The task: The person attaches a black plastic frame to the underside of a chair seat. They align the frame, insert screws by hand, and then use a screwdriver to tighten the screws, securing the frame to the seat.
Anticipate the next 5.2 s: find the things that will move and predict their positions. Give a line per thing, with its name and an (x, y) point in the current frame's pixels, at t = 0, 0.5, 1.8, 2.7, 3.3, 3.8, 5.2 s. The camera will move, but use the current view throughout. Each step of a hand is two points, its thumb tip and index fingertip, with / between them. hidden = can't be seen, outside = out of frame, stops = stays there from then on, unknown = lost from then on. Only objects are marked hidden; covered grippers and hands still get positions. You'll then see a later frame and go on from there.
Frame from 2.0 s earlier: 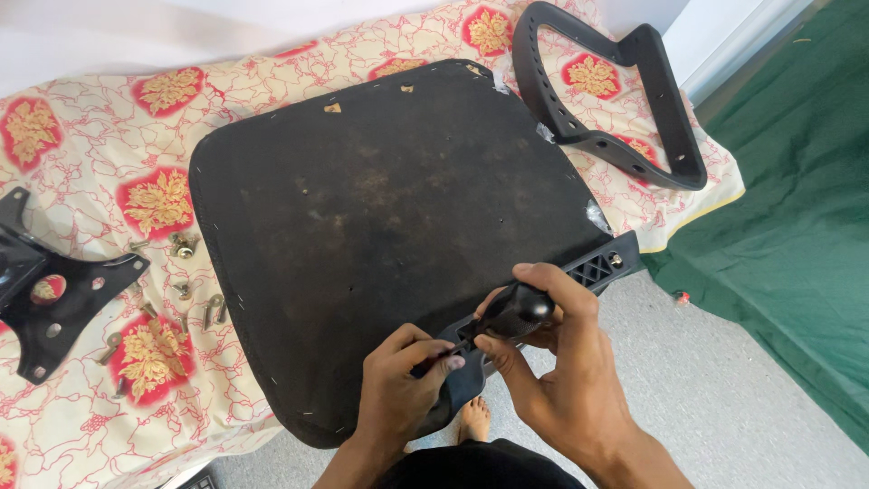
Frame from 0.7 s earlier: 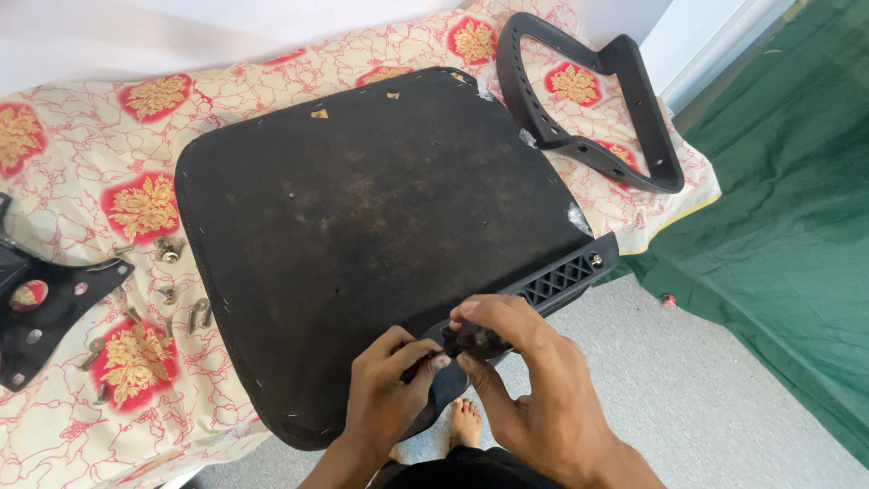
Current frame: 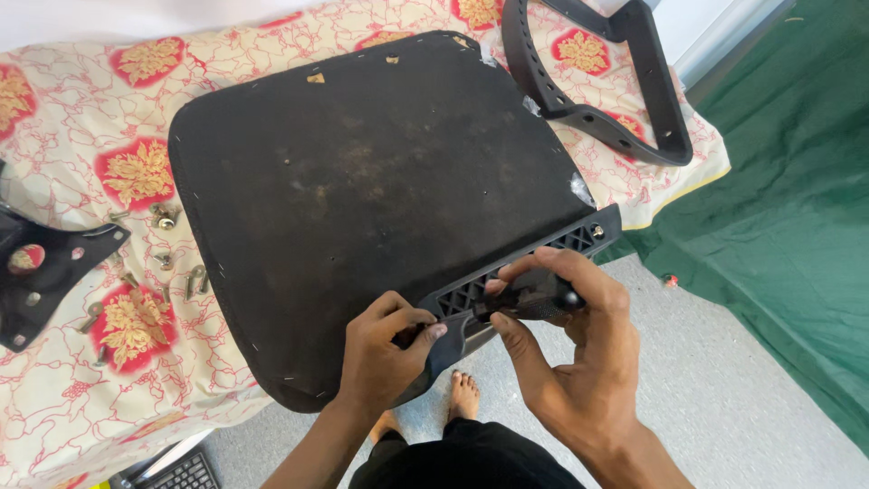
black-handled screwdriver: (523, 297) (542, 301) (491, 301) (467, 305) (489, 305) (467, 313) (452, 296)
right hand: (495, 318)/(547, 254) (507, 321)/(576, 253) (466, 318)/(505, 254) (440, 340)/(439, 229) (439, 312)/(475, 277) (440, 340)/(448, 283) (446, 333)/(449, 268)

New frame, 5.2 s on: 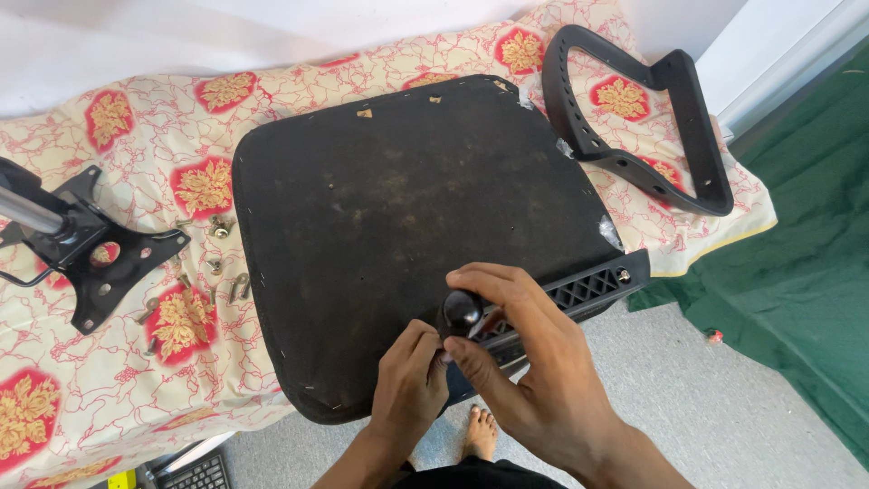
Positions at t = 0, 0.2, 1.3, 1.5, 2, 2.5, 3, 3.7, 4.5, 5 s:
black-handled screwdriver: (460, 312) (484, 325) (477, 313) (492, 306) (469, 316) (484, 324) (456, 328) (495, 312) (477, 320) (487, 315)
right hand: (452, 345)/(459, 288) (449, 343)/(465, 297) (448, 343)/(470, 290) (441, 318)/(478, 282) (460, 343)/(438, 285) (439, 330)/(473, 303) (445, 363)/(434, 300) (444, 315)/(488, 296) (451, 343)/(473, 295) (459, 346)/(461, 271)

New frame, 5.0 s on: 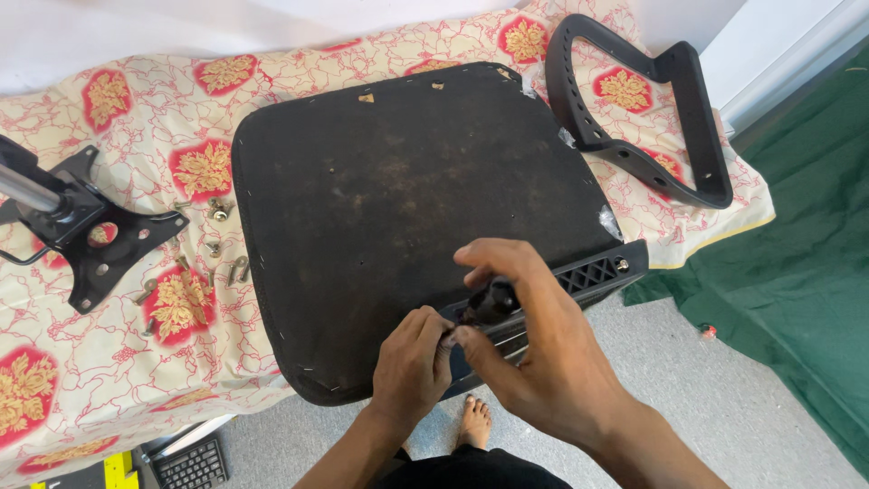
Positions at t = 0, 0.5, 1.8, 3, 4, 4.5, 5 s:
black-handled screwdriver: (492, 302) (506, 310) (489, 318) (478, 317) (490, 299) (485, 295) (456, 297)
right hand: (462, 332)/(467, 257) (472, 309)/(521, 283) (457, 341)/(474, 290) (474, 354)/(470, 296) (447, 302)/(465, 264) (438, 287)/(471, 278) (447, 322)/(443, 277)

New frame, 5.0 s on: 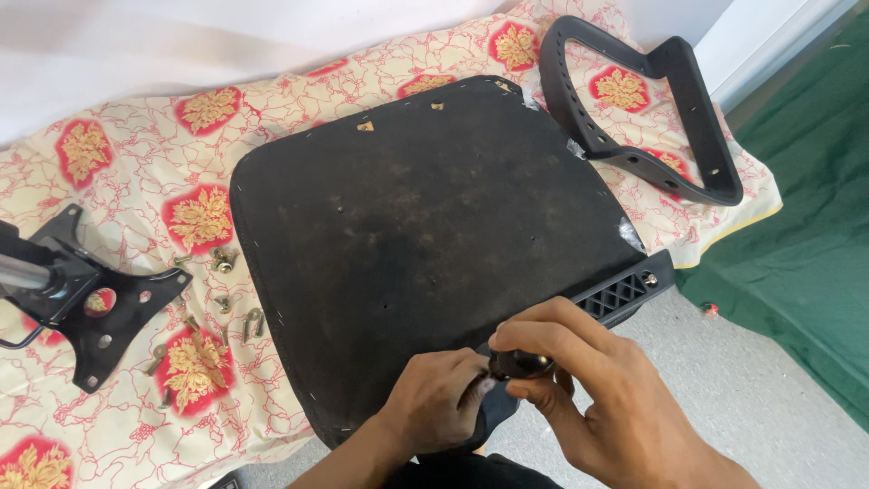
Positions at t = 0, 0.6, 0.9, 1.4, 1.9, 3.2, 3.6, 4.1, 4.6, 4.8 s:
black-handled screwdriver: (517, 363) (551, 362) (546, 353) (540, 362) (562, 380) (547, 374) (537, 365) (550, 361) (554, 365) (546, 354)
left hand: (482, 385)/(489, 371) (507, 394)/(482, 376) (502, 381)/(480, 385) (496, 383)/(487, 376) (499, 381)/(478, 383) (493, 380)/(473, 386) (484, 377)/(476, 379) (493, 388)/(483, 378) (497, 384)/(474, 377) (486, 377)/(476, 380)
right hand: (510, 389)/(502, 342) (512, 350)/(552, 342) (504, 359)/(540, 331) (523, 397)/(530, 346) (518, 377)/(559, 358) (512, 366)/(566, 366) (524, 406)/(507, 343) (521, 385)/(541, 343) (509, 360)/(557, 351) (509, 383)/(536, 328)

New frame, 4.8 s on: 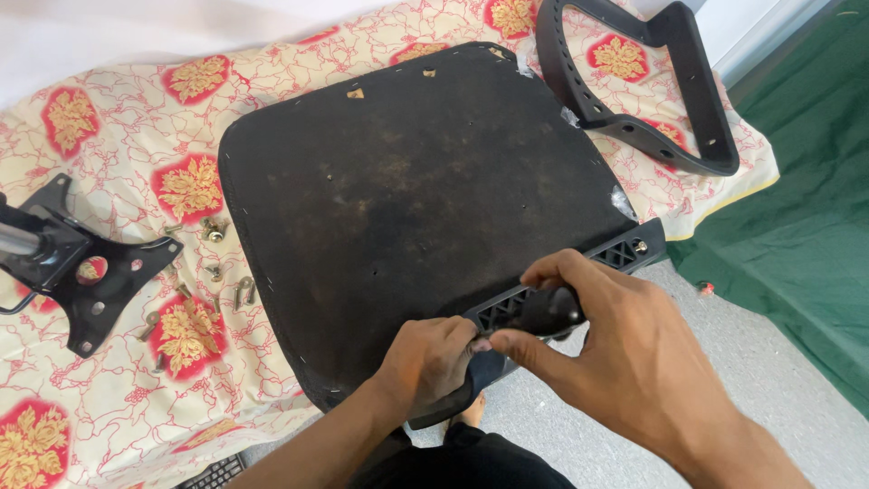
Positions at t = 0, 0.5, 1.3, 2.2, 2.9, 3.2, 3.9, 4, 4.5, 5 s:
black-handled screwdriver: (540, 312) (521, 314) (519, 335) (518, 340) (524, 323) (526, 317) (633, 271) (635, 271) (610, 290) (605, 308)
left hand: (481, 343)/(472, 345) (478, 355)/(479, 327) (479, 360)/(472, 323) (472, 343)/(472, 343) (482, 345)/(465, 347) (483, 349)/(467, 346) (474, 354)/(470, 341) (471, 355)/(469, 342) (461, 341)/(470, 341) (502, 353)/(483, 306)
right hand: (502, 340)/(531, 288) (519, 344)/(509, 301) (493, 356)/(515, 319) (526, 365)/(492, 327) (492, 329)/(530, 307) (494, 332)/(540, 304) (613, 268)/(634, 242) (614, 266)/(637, 240) (590, 291)/(619, 250) (583, 314)/(605, 276)

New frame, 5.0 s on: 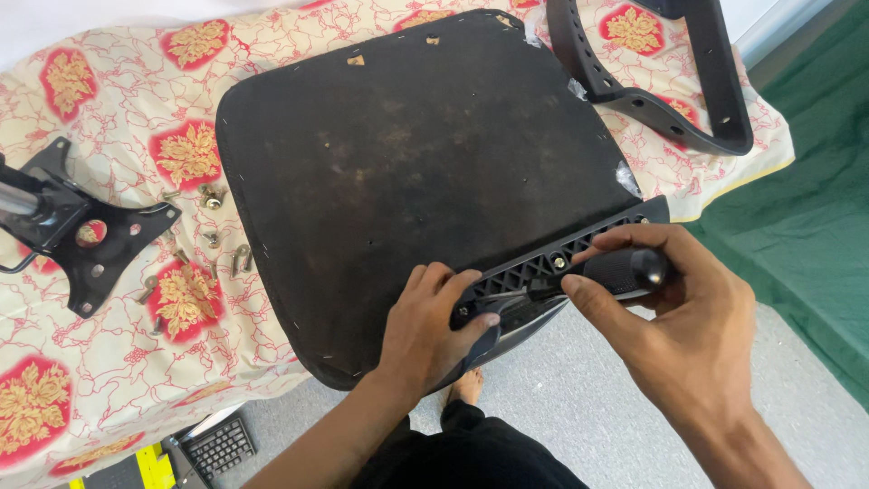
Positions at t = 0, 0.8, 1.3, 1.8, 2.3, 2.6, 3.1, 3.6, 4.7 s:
black-handled screwdriver: (600, 276) (690, 283) (702, 261) (691, 251) (674, 243) (663, 248) (670, 233) (675, 228) (654, 224)
left hand: (496, 323)/(478, 276) (512, 303)/(494, 263) (564, 291)/(540, 248) (565, 268)/(558, 259) (568, 267)/(566, 268) (562, 267)/(569, 268) (587, 262)/(579, 255) (572, 269)/(588, 229) (578, 285)/(577, 243)
right hand: (578, 281)/(602, 243) (682, 277)/(726, 256) (693, 249)/(740, 226) (679, 243)/(725, 214) (628, 233)/(674, 207) (647, 273)/(656, 214) (641, 224)/(712, 218) (656, 253)/(666, 198) (660, 255)/(649, 201)

